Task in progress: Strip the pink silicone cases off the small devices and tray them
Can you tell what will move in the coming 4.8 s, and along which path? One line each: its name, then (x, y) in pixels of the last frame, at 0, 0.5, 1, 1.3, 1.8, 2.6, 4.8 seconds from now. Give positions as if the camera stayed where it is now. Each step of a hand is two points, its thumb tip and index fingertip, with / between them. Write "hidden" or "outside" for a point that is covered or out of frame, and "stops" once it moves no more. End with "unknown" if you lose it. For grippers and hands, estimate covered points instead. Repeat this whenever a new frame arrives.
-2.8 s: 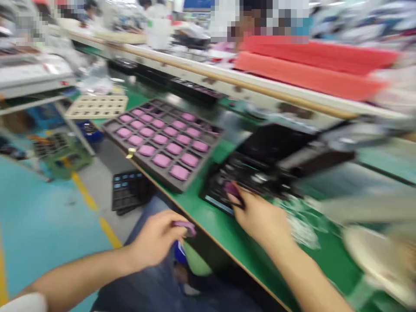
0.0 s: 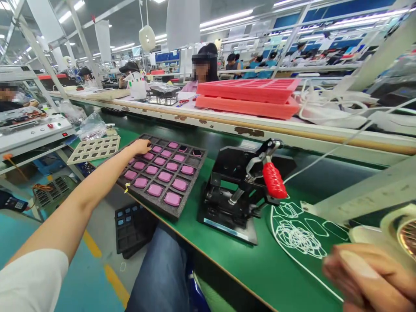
black tweezers: hidden (330, 289) outside outside outside outside hidden
purple watch body with yellow battery: hidden hidden (215, 255) (279, 302) (255, 296) (249, 301) hidden
left hand: (154, 146)/(152, 142) (151, 140)/(148, 138) (232, 263)/(223, 238) (284, 306)/(274, 277) (265, 294)/(268, 286) outside/(261, 291) unknown

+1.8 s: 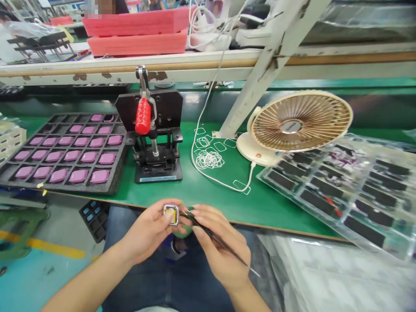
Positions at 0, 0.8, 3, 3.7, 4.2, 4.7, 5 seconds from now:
black tweezers: (218, 239) (201, 245) hidden (215, 254) (208, 245) (208, 239) (207, 240)
purple watch body with yellow battery: (171, 215) (169, 220) hidden (179, 214) (175, 215) (173, 215) (173, 219)
left hand: (175, 210)/(181, 202) (180, 221)/(180, 208) unknown
right hand: (196, 226)/(195, 219) (182, 229)/(174, 224) (367, 166)/(356, 161) (192, 234)/(188, 225) (181, 231)/(182, 231) (181, 228)/(180, 230) (178, 228)/(179, 232)

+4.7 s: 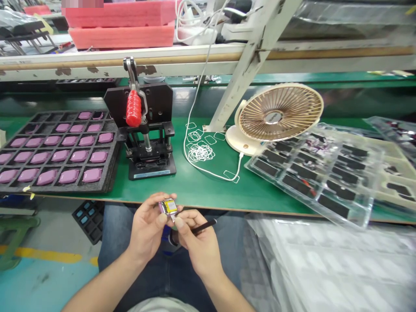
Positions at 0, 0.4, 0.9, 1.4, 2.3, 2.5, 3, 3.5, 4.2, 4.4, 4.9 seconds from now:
black tweezers: (203, 226) (201, 228) (203, 259) (212, 251) (226, 239) (231, 244) (211, 284) (196, 283) (188, 264) (198, 228) (139, 141)
red-handled press lever: (133, 108) (133, 108) (133, 108) (133, 108) (133, 108) (133, 108) (133, 108) (133, 108) (133, 108) (133, 108) (141, 121)
purple watch body with yellow battery: (169, 207) (169, 211) (181, 228) (199, 250) (193, 251) (189, 248) (180, 234) (178, 233) (174, 230) (174, 224) (153, 180)
purple watch back cover: hidden hidden hidden hidden (202, 243) (198, 236) (185, 234) (182, 234) hidden hidden hidden
left hand: (167, 214)/(164, 200) (167, 219)/(163, 205) (175, 225)/(172, 209) (201, 249)/(196, 228) (190, 257)/(198, 237) (186, 255)/(195, 233) (183, 253)/(181, 222) (183, 253)/(180, 221) (175, 229)/(173, 220) (172, 233)/(172, 212) (153, 179)/(158, 175)
right hand: (177, 219)/(176, 221) (174, 219)/(175, 223) (186, 249)/(193, 248) outside (210, 245)/(205, 245) (203, 247)/(202, 241) (192, 248)/(185, 238) (192, 252)/(182, 237) (179, 239)/(183, 247) (177, 222)/(188, 239) (138, 126)/(120, 106)

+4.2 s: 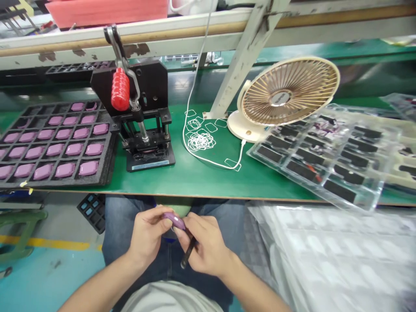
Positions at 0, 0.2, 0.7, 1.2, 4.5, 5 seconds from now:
black tweezers: (188, 252) (198, 218) (130, 129) (152, 171) hidden (251, 169)
red-handled press lever: (120, 90) (120, 90) (127, 106) (117, 102) stops
purple watch body with yellow battery: (174, 220) (173, 214) (151, 171) (136, 178) hidden hidden
left hand: (175, 219)/(172, 210) (172, 223)/(170, 202) (150, 170)/(156, 166) (133, 177)/(137, 173) (12, 116)/(9, 117) unknown
right hand: (179, 228)/(183, 236) (176, 213)/(188, 229) (127, 112)/(105, 89) (146, 147)/(144, 147) unknown

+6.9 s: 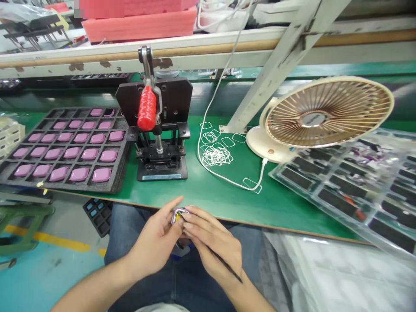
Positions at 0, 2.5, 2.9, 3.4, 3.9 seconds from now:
black tweezers: (220, 258) hidden (248, 233) (192, 221) (191, 222)
purple watch body with yellow battery: (179, 217) (185, 240) (176, 209) (156, 215) (160, 217)
left hand: (187, 218)/(185, 197) (180, 230)/(184, 218) (168, 204)/(174, 195) (156, 225)/(149, 207) (161, 231)/(152, 216)
right hand: (190, 232)/(184, 226) (398, 168)/(391, 164) (219, 227)/(211, 224) (169, 225)/(169, 232) (170, 224)/(172, 231)

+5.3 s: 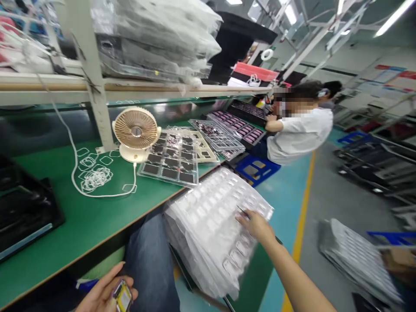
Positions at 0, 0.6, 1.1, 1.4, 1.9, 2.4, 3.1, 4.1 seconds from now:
black tweezers: (243, 212) (135, 250) (107, 264) (106, 296) outside outside (73, 310) (69, 275)
purple watch body with yellow battery: hidden (100, 294) outside (47, 309) outside (45, 310) (54, 306) (43, 306)
purple watch back cover: hidden (117, 263) (85, 283) (74, 294) (57, 306) (51, 304) hidden hidden
right hand: (240, 215)/(242, 216) (110, 265)/(120, 267) (85, 291)/(89, 282) (81, 304)/(72, 295) outside (86, 303)/(48, 311) (61, 310)/(61, 302) (43, 288)/(70, 299)

